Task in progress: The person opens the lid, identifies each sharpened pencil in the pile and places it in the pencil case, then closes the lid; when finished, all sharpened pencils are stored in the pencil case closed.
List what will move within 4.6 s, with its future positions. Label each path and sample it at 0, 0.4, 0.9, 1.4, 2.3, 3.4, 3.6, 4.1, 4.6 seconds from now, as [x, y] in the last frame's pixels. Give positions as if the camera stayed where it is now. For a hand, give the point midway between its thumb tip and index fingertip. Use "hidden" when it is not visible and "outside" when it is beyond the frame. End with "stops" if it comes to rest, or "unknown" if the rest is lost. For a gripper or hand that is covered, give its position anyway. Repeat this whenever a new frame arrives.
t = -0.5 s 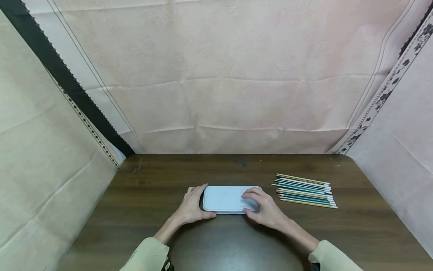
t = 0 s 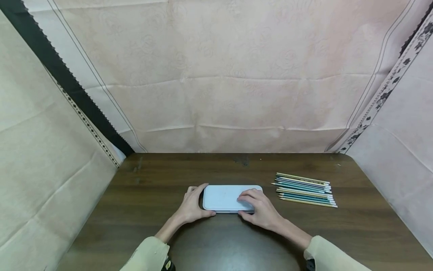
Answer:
light blue hinged pencil case: [232, 199] [232, 198] [233, 198] [233, 199] [232, 196] [233, 188] stops
right hand: [236, 208] [235, 209] [235, 209] [235, 209] [246, 197] [258, 165] [257, 164] [258, 165] [292, 186]

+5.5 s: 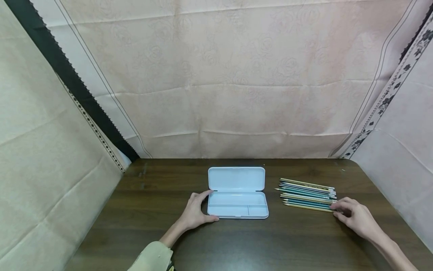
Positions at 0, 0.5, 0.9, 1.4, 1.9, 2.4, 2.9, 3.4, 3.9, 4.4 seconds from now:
yellow pencil: [312, 209] [312, 208] [312, 208] [312, 208] [306, 204] [299, 202] [287, 200] [278, 200] [266, 199] [255, 200]
right hand: [331, 211] [331, 212] [331, 212] [330, 212] [325, 209] [316, 206] [304, 204] [291, 202] [279, 202] [267, 203]

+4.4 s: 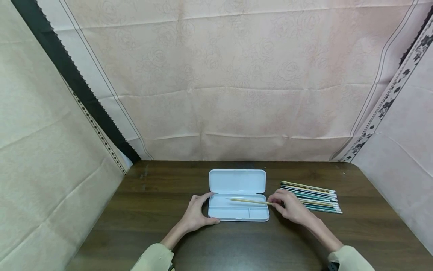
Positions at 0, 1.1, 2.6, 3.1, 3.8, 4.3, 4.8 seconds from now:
yellow pencil: [256, 202] [240, 205] stops
teal pencil: [313, 209] [313, 209] [313, 209] [312, 209] [312, 209] [308, 208] [300, 207]
right hand: [268, 205] [256, 204] [323, 211] [324, 212] [323, 212] [320, 210] [311, 209]

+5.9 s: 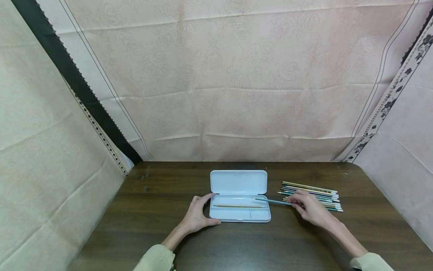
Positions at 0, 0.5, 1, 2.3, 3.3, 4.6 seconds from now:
teal pencil: [280, 202] [270, 203] [261, 203] [241, 206] [237, 207] hidden
right hand: [288, 204] [278, 204] [269, 204] [253, 206] [250, 207] [323, 210]

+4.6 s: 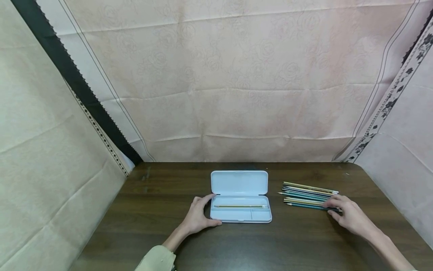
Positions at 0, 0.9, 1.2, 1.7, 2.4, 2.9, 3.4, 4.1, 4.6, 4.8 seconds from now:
light blue and teal pencil: [314, 207] [314, 207] [314, 207] [314, 208] [313, 208] [309, 206] [302, 204] [289, 201] [279, 202] [273, 202]
right hand: [324, 210] [329, 211] [329, 211] [329, 211] [328, 211] [323, 209] [316, 207] [303, 205] [292, 204] [287, 204]

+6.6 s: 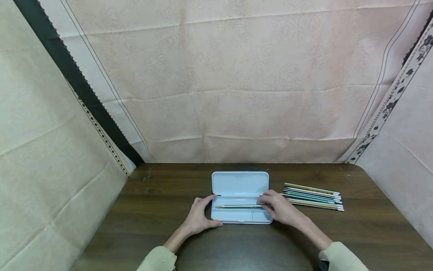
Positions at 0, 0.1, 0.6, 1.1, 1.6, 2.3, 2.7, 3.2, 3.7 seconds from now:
right hand: [258, 206] [257, 206] [256, 207] [261, 205] [297, 203] [324, 204] stops

